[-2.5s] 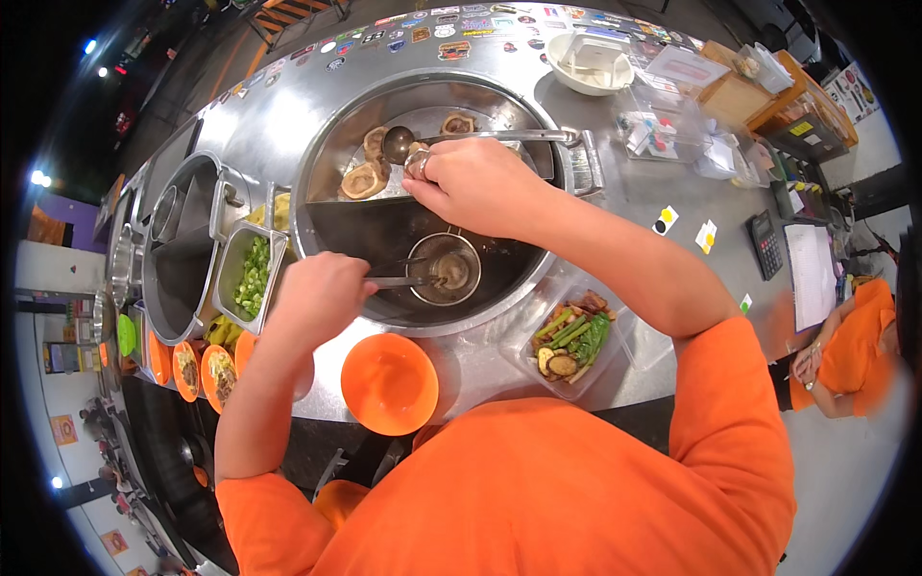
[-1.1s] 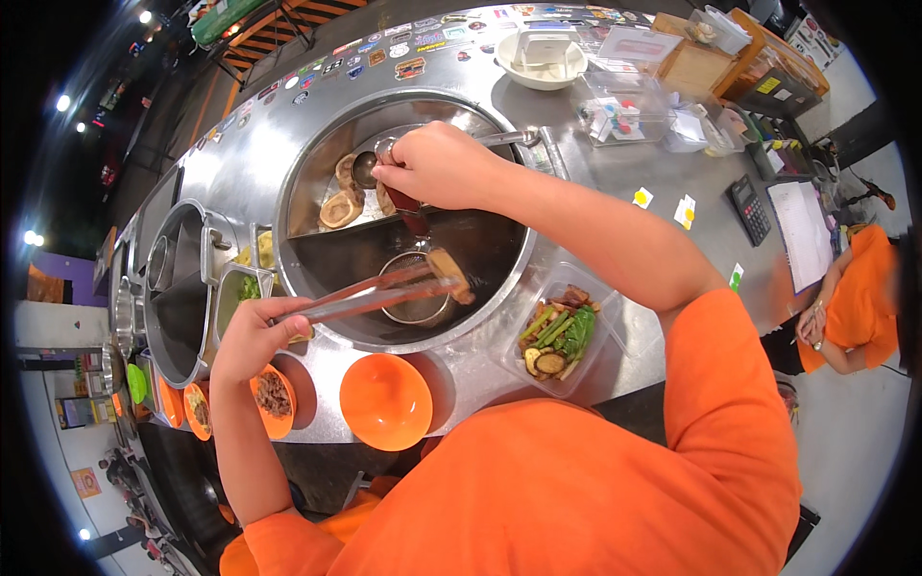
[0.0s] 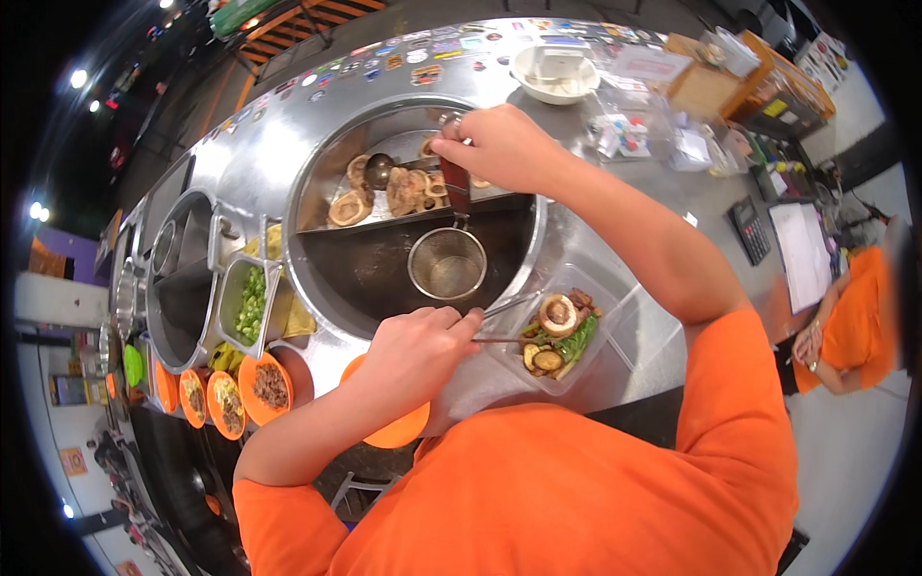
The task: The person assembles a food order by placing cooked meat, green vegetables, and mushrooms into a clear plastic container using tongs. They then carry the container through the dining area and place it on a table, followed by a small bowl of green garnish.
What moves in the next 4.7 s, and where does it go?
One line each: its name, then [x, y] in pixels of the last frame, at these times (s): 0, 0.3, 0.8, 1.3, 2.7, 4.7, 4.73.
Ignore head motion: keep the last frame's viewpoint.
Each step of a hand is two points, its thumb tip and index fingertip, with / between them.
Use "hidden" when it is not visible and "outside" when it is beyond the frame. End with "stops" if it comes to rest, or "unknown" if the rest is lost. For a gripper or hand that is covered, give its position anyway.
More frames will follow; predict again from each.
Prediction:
metal tongs: [497, 324] [305, 301] [244, 197] [238, 215] hidden hidden hidden
round mesh strainer with handle: [447, 262] [471, 276] [456, 283] [441, 287] stops
clear plastic lid: [655, 325] [655, 325] [655, 325] [655, 325] [655, 325] [574, 347] [574, 346]
left hand: [466, 349]/[472, 318] [219, 361]/[217, 316] [225, 218]/[219, 210] [215, 241]/[210, 228] [134, 230]/[129, 229] [521, 381]/[513, 370] [522, 380]/[512, 371]
right hand: [435, 148]/[452, 154] [442, 219]/[455, 221] [453, 341]/[450, 340] [450, 344]/[427, 333] [679, 344]/[682, 335] [593, 284]/[593, 269] [592, 286]/[592, 271]

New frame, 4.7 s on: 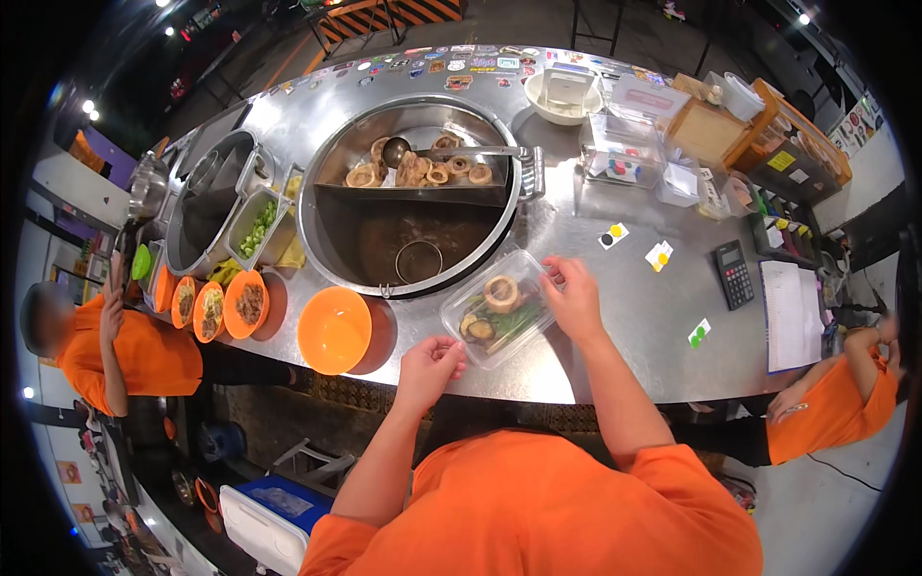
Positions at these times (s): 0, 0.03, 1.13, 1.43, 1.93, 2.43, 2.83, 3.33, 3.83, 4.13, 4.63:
round marrow bone piece: [501, 292] [501, 292] [502, 291] [525, 313] [526, 310] [552, 336] [631, 464] [656, 559] [716, 564] outside outside
clear plastic food container: [500, 311] [500, 311] [497, 307] [517, 326] [529, 320] [538, 345] [618, 465] [650, 560] [711, 565] outside outside
clear plastic lid: [498, 307] [498, 307] [497, 304] [516, 323] [530, 316] [538, 343] [625, 468] [654, 564] [715, 568] outside outside
left hand: [457, 347]/[455, 339] [459, 347]/[455, 340] [445, 317]/[446, 322] [476, 332]/[452, 300] [507, 330]/[483, 290] [507, 358]/[496, 324] [579, 453]/[601, 408] [670, 527]/[659, 529] [724, 541]/[715, 543] [737, 567]/[729, 567] outside
right hand: [545, 275]/[548, 263] [544, 277]/[547, 264] [537, 259]/[539, 271] [568, 286]/[565, 286] [561, 282]/[558, 280] [595, 324]/[584, 322] [664, 469]/[649, 462] [668, 566]/[657, 559] outside/[704, 568] outside outside

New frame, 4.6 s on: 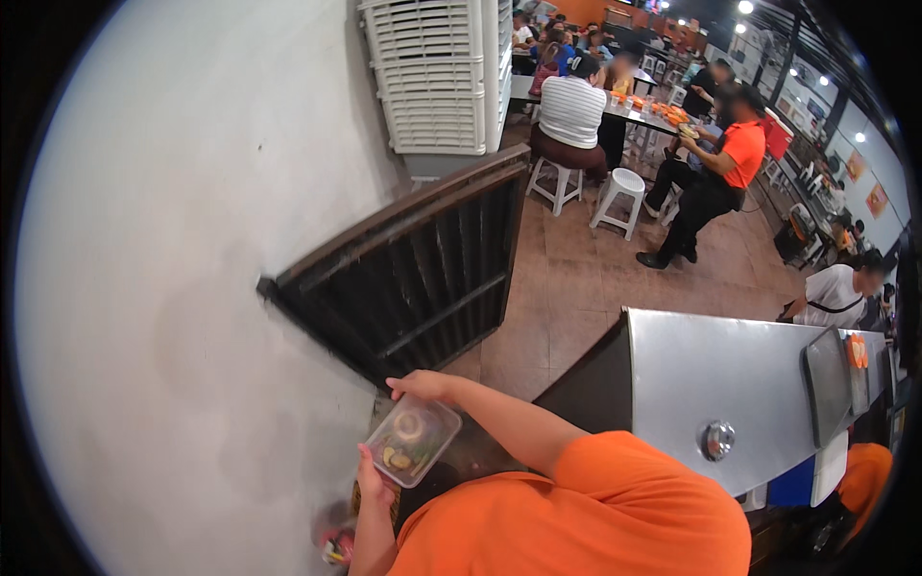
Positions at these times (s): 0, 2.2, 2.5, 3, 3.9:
round marrow bone piece: [409, 425] [767, 223] [785, 211] [761, 166] [692, 102]
clear plastic food container: [412, 439] [764, 221] [782, 209] [760, 166] [694, 104]
clear plastic lid: [412, 438] [764, 220] [782, 209] [760, 166] [694, 103]
left hand: [362, 444]/[387, 438] [757, 208]/[757, 214] [775, 199]/[775, 204] [753, 157]/[754, 164] [692, 100]/[690, 105]
right hand: [388, 386]/[397, 402] [773, 225]/[770, 228] [789, 211]/[786, 214] [764, 162]/[763, 165] [692, 98]/[690, 102]

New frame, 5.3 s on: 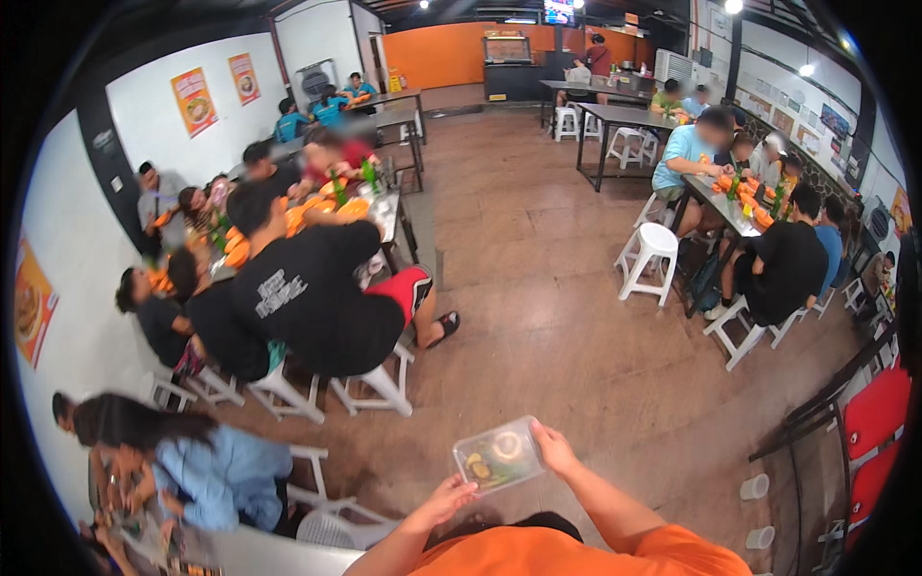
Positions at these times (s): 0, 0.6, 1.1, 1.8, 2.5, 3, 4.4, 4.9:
round marrow bone piece: [507, 444] [491, 193] [500, 133] [466, 104] [452, 87] [457, 78] [455, 62] [473, 58]
clear plastic food container: [498, 456] [487, 202] [499, 140] [464, 107] [452, 89] [456, 79] [454, 62] [471, 58]
clear plastic lid: [498, 455] [487, 199] [499, 139] [464, 106] [452, 88] [456, 78] [454, 62] [471, 58]
left hand: [471, 486]/[476, 479] [482, 208]/[479, 211] [485, 134]/[487, 139] [453, 103]/[457, 106] [445, 88]/[448, 91] [450, 77]/[451, 79] [453, 61]/[451, 62] [469, 58]/[468, 58]
right hand: [533, 425]/[527, 431] [503, 182]/[502, 196] [511, 130]/[508, 138] [471, 102]/[469, 107] [454, 83]/[454, 86] [460, 76]/[459, 78] [457, 61]/[455, 63] [476, 58]/[474, 60]

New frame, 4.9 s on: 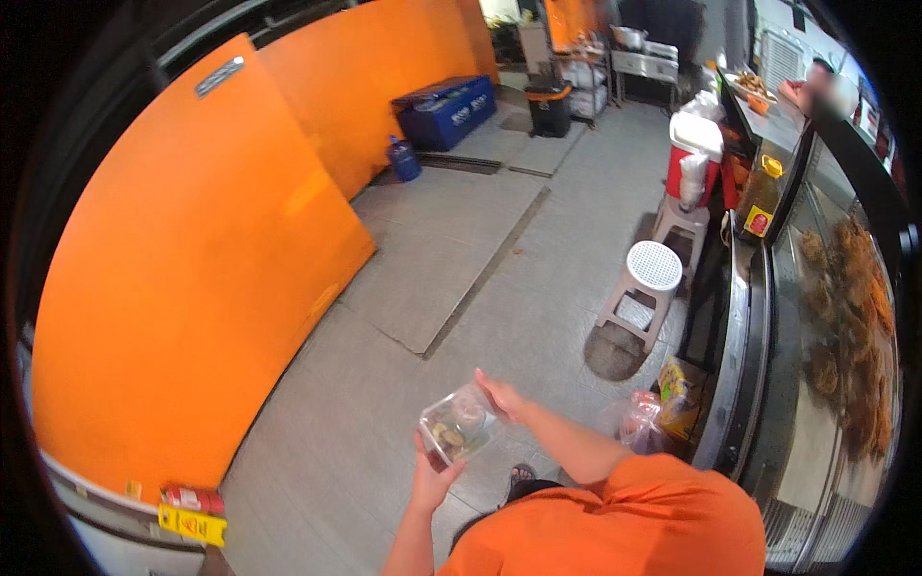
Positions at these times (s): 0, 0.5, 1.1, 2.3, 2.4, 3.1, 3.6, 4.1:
round marrow bone piece: [468, 413] [489, 223] [561, 110] hidden hidden hidden hidden hidden
clear plastic food container: [461, 425] [483, 198] [558, 90] [678, 73] [685, 74] [703, 80] [711, 77] [711, 77]
clear plastic lid: [461, 423] [483, 208] [558, 95] [679, 75] [685, 77] [703, 80] [713, 83] [713, 83]
left hand: [462, 463]/[419, 432] [471, 239]/[460, 220] [545, 110]/[543, 108] [667, 75]/[674, 80] [675, 76]/[682, 82] [696, 82]/[698, 88] [697, 88]/[696, 92] [650, 108]/[649, 111]
right hand: [477, 372]/[463, 393] [506, 211]/[498, 231] [574, 105]/[569, 117] [691, 86]/[686, 91] [697, 88]/[693, 92] [710, 87]/[710, 95] [713, 109]/[714, 111] [747, 194]/[750, 201]

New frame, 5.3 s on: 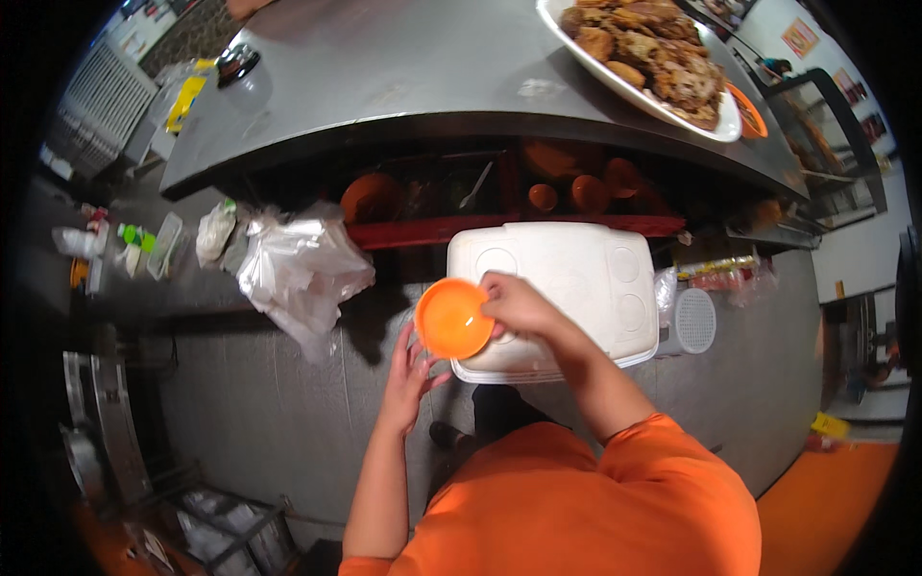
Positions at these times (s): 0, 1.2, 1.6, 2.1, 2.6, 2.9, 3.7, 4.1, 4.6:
small empty orange bowl: [454, 318] [389, 427] [388, 414] [390, 406] [385, 449] [363, 454] [366, 568] outside outside
orange bowl of small green limes: hidden hidden hidden [558, 265] [456, 296] [387, 207] [286, 66] hidden hidden
left hand: [426, 361]/[419, 336] [375, 412]/[380, 413] [384, 411]/[381, 400] [377, 416]/[380, 392] [378, 459]/[370, 439] [355, 464]/[349, 449] outside/[362, 569] outside outside
right hand: [487, 305]/[488, 299] [671, 205]/[670, 204] [678, 212]/[674, 206] [583, 256]/[574, 239] [487, 274]/[456, 254] [422, 176]/[391, 161] [257, 104]/[257, 93] [371, 550]/[371, 544] outside

